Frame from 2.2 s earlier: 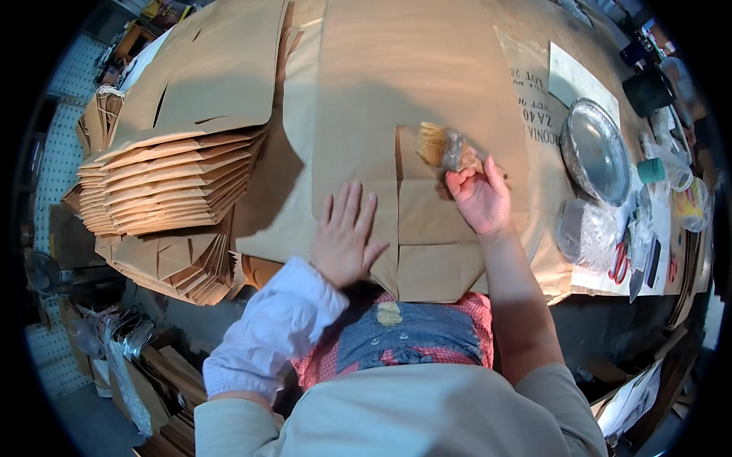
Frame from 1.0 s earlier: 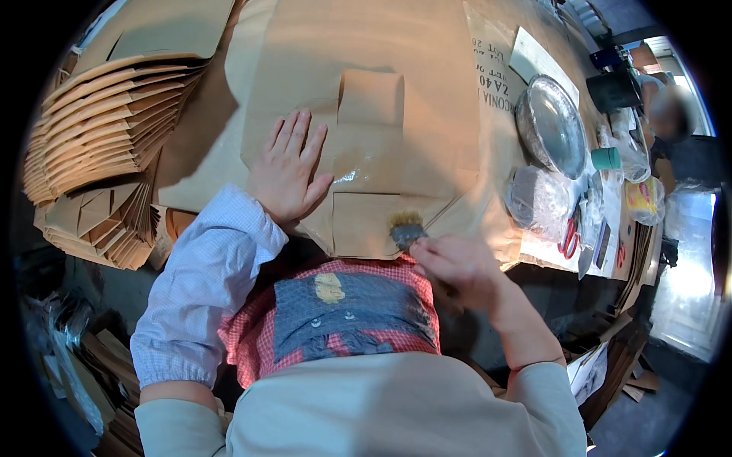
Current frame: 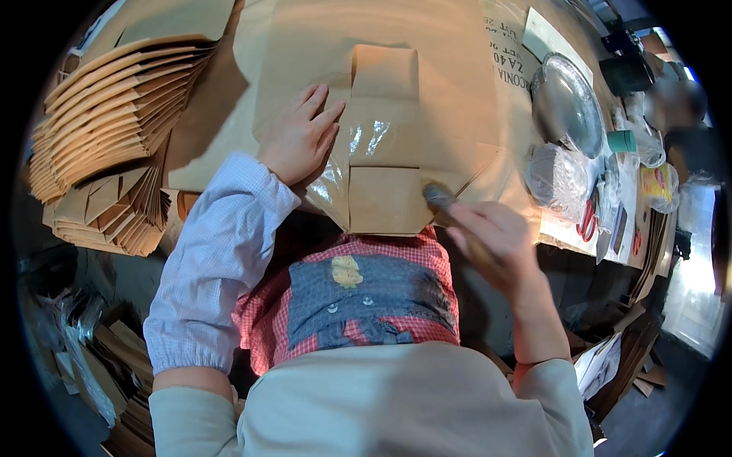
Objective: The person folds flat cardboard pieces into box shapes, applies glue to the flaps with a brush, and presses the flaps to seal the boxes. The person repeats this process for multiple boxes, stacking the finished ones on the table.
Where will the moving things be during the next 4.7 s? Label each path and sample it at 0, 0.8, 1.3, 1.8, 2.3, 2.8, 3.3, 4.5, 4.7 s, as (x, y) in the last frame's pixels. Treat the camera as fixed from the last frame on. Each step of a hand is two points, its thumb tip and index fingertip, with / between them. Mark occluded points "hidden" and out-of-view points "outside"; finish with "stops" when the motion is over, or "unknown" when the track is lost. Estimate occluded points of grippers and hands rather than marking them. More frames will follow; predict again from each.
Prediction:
wooden-handled glue brush: (457, 219) (451, 53) (381, 54) (570, 167) stops
brown kraft paper bag: (377, 97) (379, 60) (372, 39) (392, 40) (377, 55) (383, 64) (381, 68) (392, 42) (396, 54)
left hand: (331, 124)/(339, 103) (332, 134)/(341, 106) (334, 135)/(325, 110) (318, 135)/(317, 112) (301, 115)/(304, 105) (306, 175)/(333, 145) (308, 198)/(319, 183) (346, 173)/(335, 113) (346, 178)/(341, 114)
right hand: (456, 247)/(457, 227) (442, 58)/(444, 60) (376, 53)/(382, 53) (569, 193)/(569, 170) (454, 126)/(450, 116) (455, 178)/(433, 155) (447, 200)/(447, 186) (370, 180)/(400, 126) (358, 183)/(386, 124)

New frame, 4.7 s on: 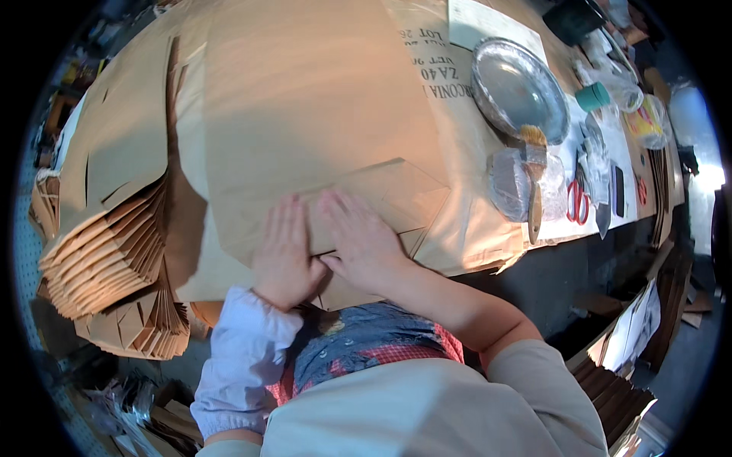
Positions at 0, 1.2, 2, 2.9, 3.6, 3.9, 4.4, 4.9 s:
brown kraft paper bag: (318, 126) (125, 143) (127, 129) stops
brown kraft paper bag: (349, 297) (247, 103) (303, 126) (301, 135) (300, 126) (286, 151) (302, 146) (299, 140)
left hand: (318, 257)/(293, 203) (96, 237)/(104, 218) (252, 203)/(254, 203) (286, 215)/(264, 173) (274, 162)/(282, 156) (295, 157)/(289, 142) (335, 244)/(330, 239) (275, 239)/(288, 207)
right hand: (330, 258)/(335, 198) (357, 251)/(348, 232) (409, 167)/(409, 159) (392, 168)/(385, 154) (279, 214)/(288, 212) (321, 180)/(319, 166) (379, 224)/(366, 204) (422, 210)/(406, 193)

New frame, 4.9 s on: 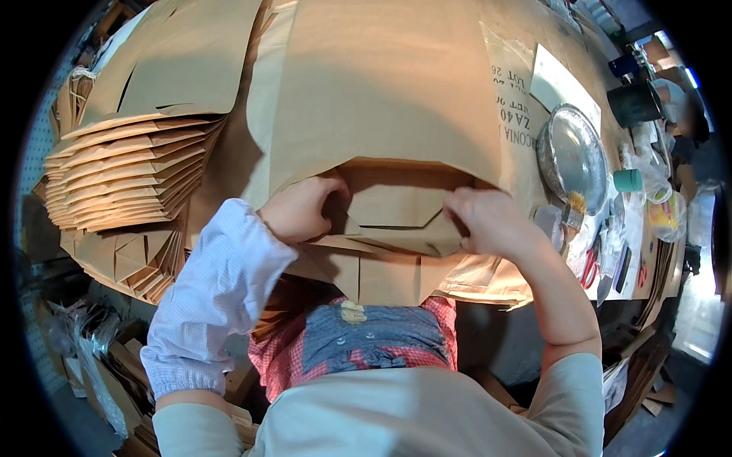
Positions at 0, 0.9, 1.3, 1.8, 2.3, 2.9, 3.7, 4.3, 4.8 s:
wooden-handled glue brush: (570, 228) (573, 238) (600, 192) (612, 188) (389, 187) (499, 222) (434, 210) (501, 180) (424, 137)
brown kraft paper bag: (387, 131) (399, 117) (407, 117) (415, 108) (379, 129) (381, 130) (382, 132) (385, 128) (375, 139)
left hand: (321, 216)/(343, 189) (334, 248)/(342, 195) (321, 266)/(328, 194) (346, 268)/(344, 159) (354, 255)/(349, 150) (336, 250)/(328, 207) (340, 195)/(333, 194) (349, 185)/(348, 186) (310, 181)/(302, 163)
right hand: (468, 234)/(459, 214) (572, 261)/(572, 246) (602, 185)/(601, 185) (626, 187)/(619, 184) (371, 187)/(369, 192) (491, 221)/(485, 210) (412, 204)/(409, 206) (508, 187)/(496, 175) (466, 154)/(442, 137)

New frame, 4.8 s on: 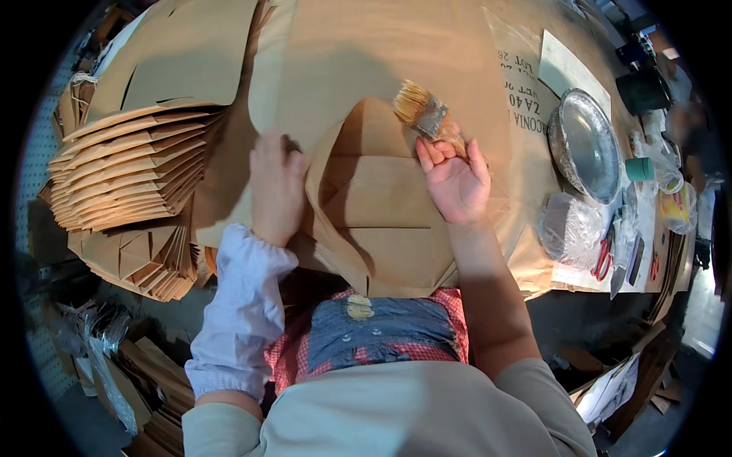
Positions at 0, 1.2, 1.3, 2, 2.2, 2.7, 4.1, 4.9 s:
wooden-handled glue brush: (435, 123) (418, 311) (425, 314) (465, 309) (426, 300) (478, 124) (584, 228) (584, 228)
brown kraft paper bag: (383, 126) (399, 135) (398, 134) (397, 137) (399, 138) (397, 120) (398, 104) (394, 132)
left hand: (318, 170)/(309, 152) (356, 191)/(360, 152) (355, 188)/(361, 151) (352, 177)/(362, 155) (354, 175)/(364, 152) (351, 183)/(365, 158) (334, 147)/(331, 116) (323, 236)/(352, 211)
right hand: (478, 140)/(453, 123) (428, 319)/(417, 306) (422, 315)/(412, 302) (456, 307)/(454, 297) (425, 318)/(423, 308) (465, 117)/(468, 121) (473, 165)/(476, 159) (473, 243)/(454, 213)

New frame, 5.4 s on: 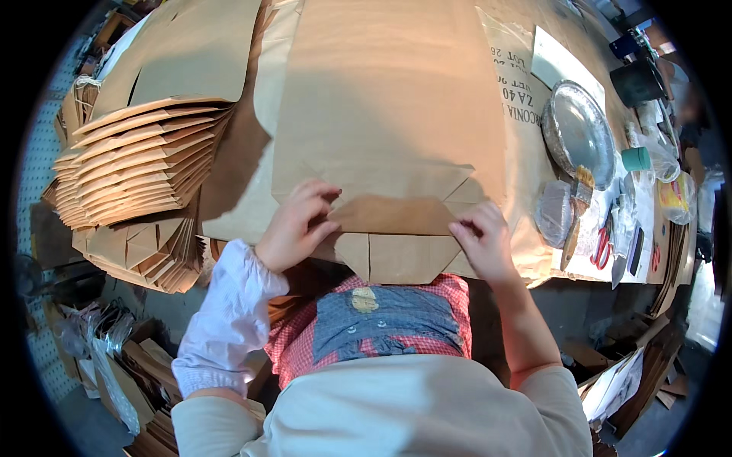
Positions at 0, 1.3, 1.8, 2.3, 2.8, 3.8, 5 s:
brown kraft paper bag: (389, 120) (394, 79) (171, 47) (188, 52) stops
brown kraft paper bag: (398, 260) (398, 260) (371, 62) (385, 90) (390, 119) (392, 107) (388, 106)
left hand: (334, 222)/(327, 216) (419, 206)/(412, 199) (127, 118)/(145, 103) (295, 182)/(305, 167) (328, 167)/(324, 159) (345, 190)/(339, 145) (381, 129)/(369, 120)
right hand: (454, 228)/(458, 223) (473, 203)/(492, 159) (419, 219)/(418, 202) (464, 172)/(473, 148) (462, 170)/(466, 155) (453, 173)/(452, 152) (427, 191)/(428, 183)

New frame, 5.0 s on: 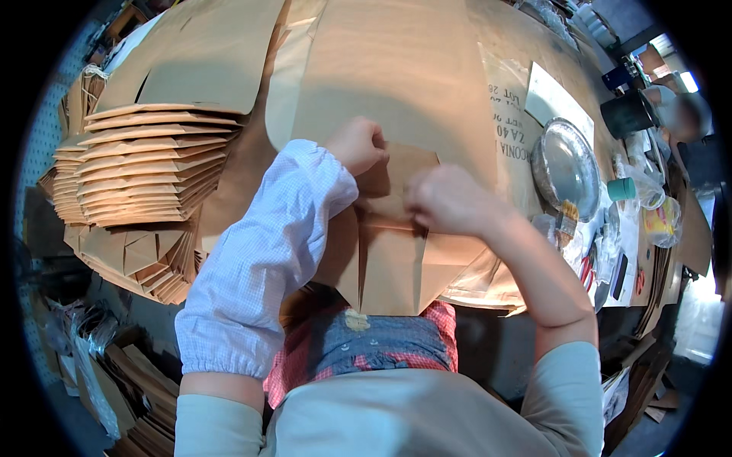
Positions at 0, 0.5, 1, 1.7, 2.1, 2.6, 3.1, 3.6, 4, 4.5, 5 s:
wooden-handled glue brush: (565, 228) (565, 228) (565, 228) (566, 244) (593, 199) (602, 202) (398, 206) (470, 230) (420, 229) (458, 227) (465, 230)
brown kraft paper bag: (391, 137) (397, 149) (388, 146) (403, 136) (408, 131) (406, 130) (386, 149) (387, 150) (388, 149) (390, 148) (392, 143)
left hand: (383, 159)/(372, 149) (370, 234)/(371, 222) (332, 233)/(350, 212) (352, 241)/(345, 207) (334, 266)/(340, 212) (345, 276)/(345, 182) (353, 262)/(355, 167) (358, 261)/(360, 181) (342, 260)/(329, 230) (343, 216)/(344, 210) (349, 200)/(343, 195)
right hand: (423, 221)/(425, 214) (438, 241)/(428, 212) (461, 267)/(456, 255) (565, 276)/(558, 256) (587, 192)/(584, 193) (612, 194)/(607, 194) (381, 198)/(379, 203) (463, 225)/(464, 223) (423, 238)/(416, 219) (457, 225)/(454, 218) (458, 222)/(458, 224)

